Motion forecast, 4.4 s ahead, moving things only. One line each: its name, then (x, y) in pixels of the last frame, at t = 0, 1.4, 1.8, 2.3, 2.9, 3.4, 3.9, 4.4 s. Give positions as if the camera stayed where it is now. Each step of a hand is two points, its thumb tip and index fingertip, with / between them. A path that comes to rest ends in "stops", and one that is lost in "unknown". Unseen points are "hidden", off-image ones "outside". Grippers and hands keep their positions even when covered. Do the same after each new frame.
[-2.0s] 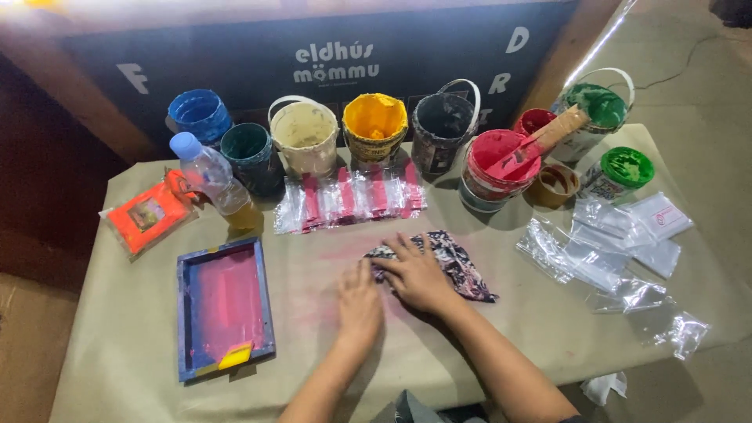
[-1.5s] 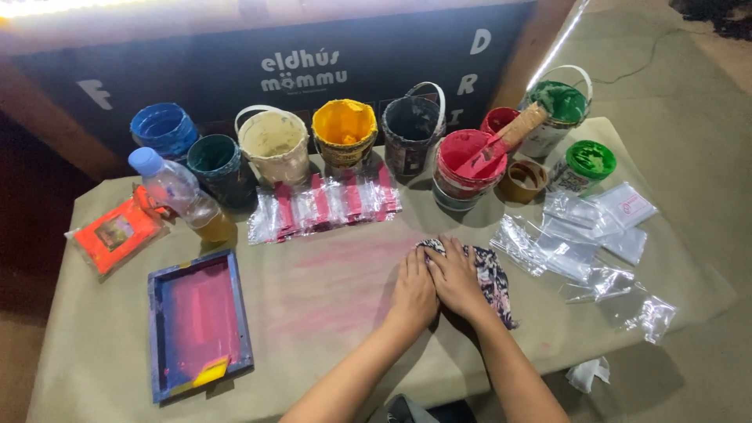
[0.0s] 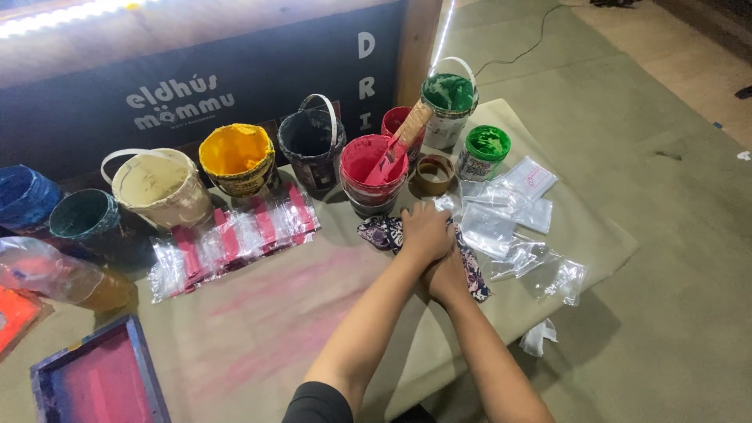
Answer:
clear plastic bag: (450, 209) (275, 305) (269, 303) (275, 285) (275, 308) (292, 305) stops
left hand: (454, 224)/(449, 216) (245, 292)/(241, 284) (219, 297)/(212, 279) (211, 311)/(200, 288) (201, 314)/(188, 289) (212, 349)/(213, 320) (196, 345)/(201, 324) (203, 338)/(202, 321)
right hand: (417, 255)/(418, 229) (269, 287)/(271, 289) (286, 289)/(281, 262) (311, 251)/(300, 247) (318, 292)/(305, 286) (340, 283)/(330, 263) (345, 278)/(338, 263) (324, 271)/(319, 259)

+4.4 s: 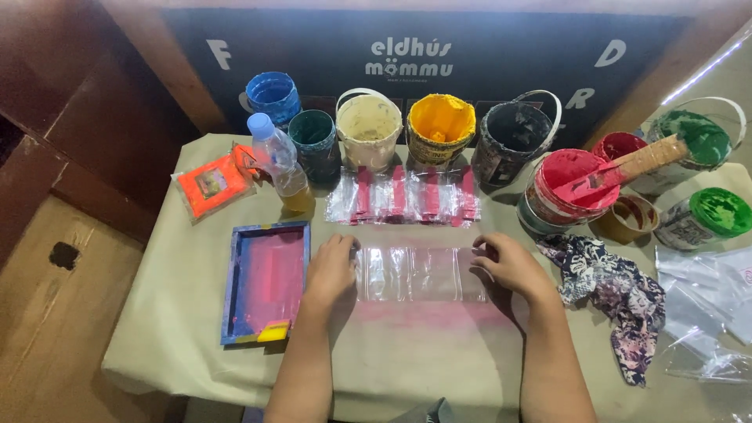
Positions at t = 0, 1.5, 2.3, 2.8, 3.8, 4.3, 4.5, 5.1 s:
clear plastic bag: (421, 274) (434, 248) (421, 270) (422, 271) (421, 274) (420, 272) (420, 271) (415, 266)
left hand: (353, 266)/(357, 251) (350, 242)/(366, 230) (344, 269)/(353, 277) (356, 262)/(366, 258) (356, 272)/(360, 251) (352, 273)/(358, 251) (352, 271)/(358, 250) (339, 261)/(352, 245)
right hand: (476, 261)/(473, 247) (507, 237)/(509, 236) (489, 254)/(484, 249) (480, 263)/(475, 251) (486, 261)/(482, 252) (478, 270)/(476, 258) (481, 267)/(477, 253) (477, 260)/(472, 245)

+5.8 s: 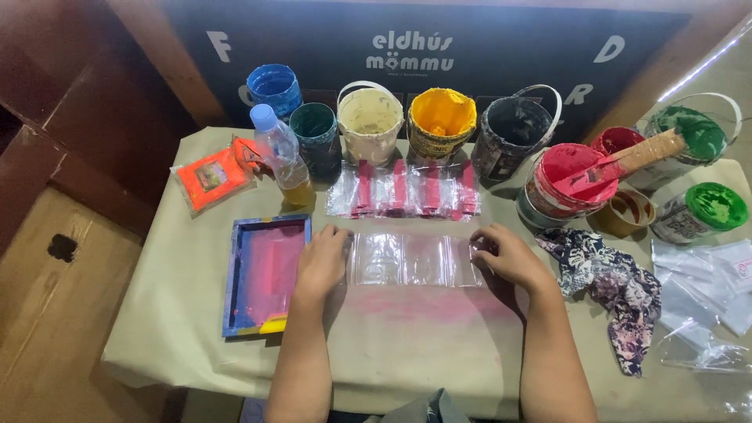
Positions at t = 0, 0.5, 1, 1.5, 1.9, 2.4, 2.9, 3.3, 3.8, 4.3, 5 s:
clear plastic bag: (415, 260) (415, 260) (415, 260) (415, 259) (416, 260) (413, 261) (393, 263) stops
blue screen printing frame: (267, 275) (267, 275) (267, 275) (267, 275) (267, 275) (267, 275) (267, 275) (270, 275) (269, 287) (406, 272) (470, 268)
small yellow squeegee: (273, 325) (273, 325) (273, 325) (273, 325) (273, 325) (273, 325) (273, 325) (273, 325) (281, 334) (425, 328) (489, 320)
left hand: (343, 251)/(350, 237) (345, 254)/(349, 239) (343, 256)/(349, 240) (343, 257)/(349, 241) (344, 255)/(348, 242) (348, 235)/(351, 220) (255, 262)/(252, 242) (215, 297)/(222, 280) (219, 319)/(219, 297) (360, 306)/(360, 275) (439, 309)/(442, 273)
right hand: (476, 254)/(471, 240) (475, 257)/(473, 241) (478, 253)/(474, 241) (477, 254)/(474, 242) (482, 249)/(479, 239) (469, 258)/(483, 249) (480, 225)/(482, 226) (339, 297)/(329, 276) (309, 312)/(307, 274) (453, 299)/(458, 279) (512, 295)/(521, 273)

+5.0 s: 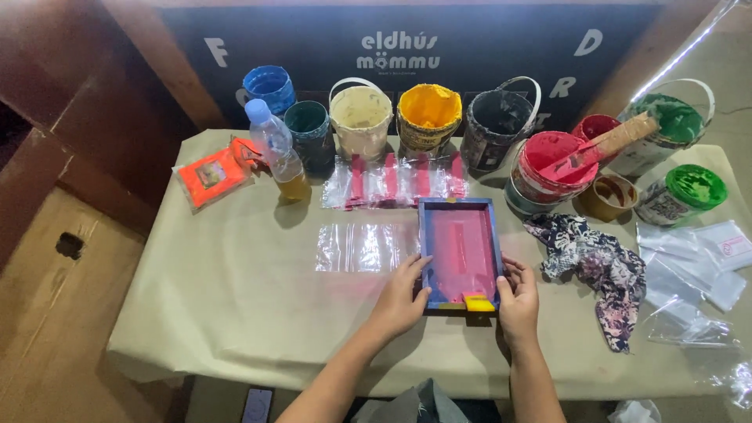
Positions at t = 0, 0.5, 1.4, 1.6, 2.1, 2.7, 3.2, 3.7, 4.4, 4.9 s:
small yellow squeegee: (478, 303) (484, 308) (477, 301) (477, 301) (478, 301) (477, 300) (477, 300) (472, 301) (459, 225) (461, 290)
left hand: (428, 292)/(430, 258) (429, 294)/(435, 266) (424, 290)/(429, 266) (424, 289)/(429, 266) (424, 291)/(429, 267) (425, 287)/(426, 264) (424, 287)/(425, 264) (427, 263)/(428, 224) stops
right hand: (500, 278)/(508, 258) (506, 280)/(511, 264) (497, 274)/(500, 259) (499, 272)/(500, 257) (497, 273)/(500, 256) (498, 272)/(500, 255) (505, 281)/(503, 263) (479, 309)/(471, 294) (466, 229)/(458, 222) (472, 293)/(459, 286)

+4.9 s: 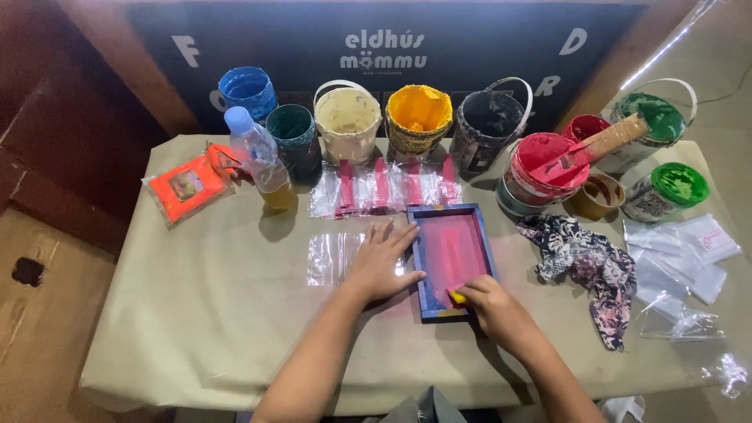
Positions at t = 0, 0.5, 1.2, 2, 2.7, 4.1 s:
small yellow squeegee: (458, 297) (462, 219) (472, 292) (459, 235) (469, 268) (449, 224)
right hand: (469, 300)/(456, 293) (468, 220)/(464, 218) (481, 302)/(477, 294) (463, 241)/(459, 234) (478, 271)/(469, 270) (456, 227)/(446, 221)

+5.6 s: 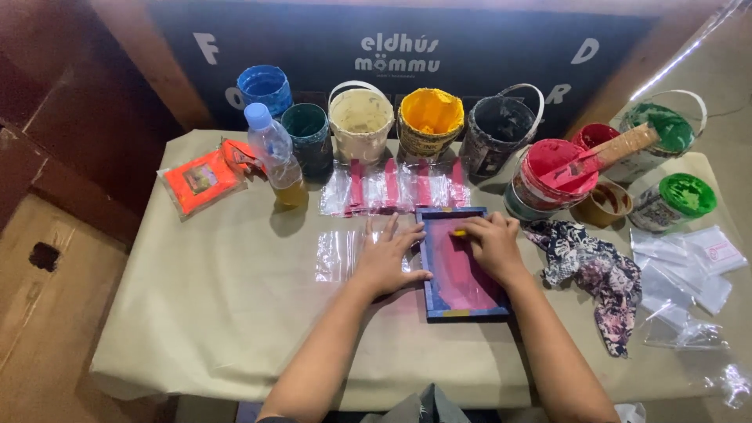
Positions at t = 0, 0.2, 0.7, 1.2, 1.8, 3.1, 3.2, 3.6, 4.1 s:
small yellow squeegee: (459, 233) (463, 267) (478, 293) (468, 224) (475, 292) (465, 299) (477, 275) (468, 233) (470, 298)
right hand: (468, 234)/(458, 231) (475, 267)/(461, 264) (486, 297)/(476, 293) (474, 226)/(468, 223) (483, 301)/(477, 294) (477, 305)/(466, 299) (487, 282)/(478, 278) (476, 236)/(467, 232) (484, 303)/(471, 294)

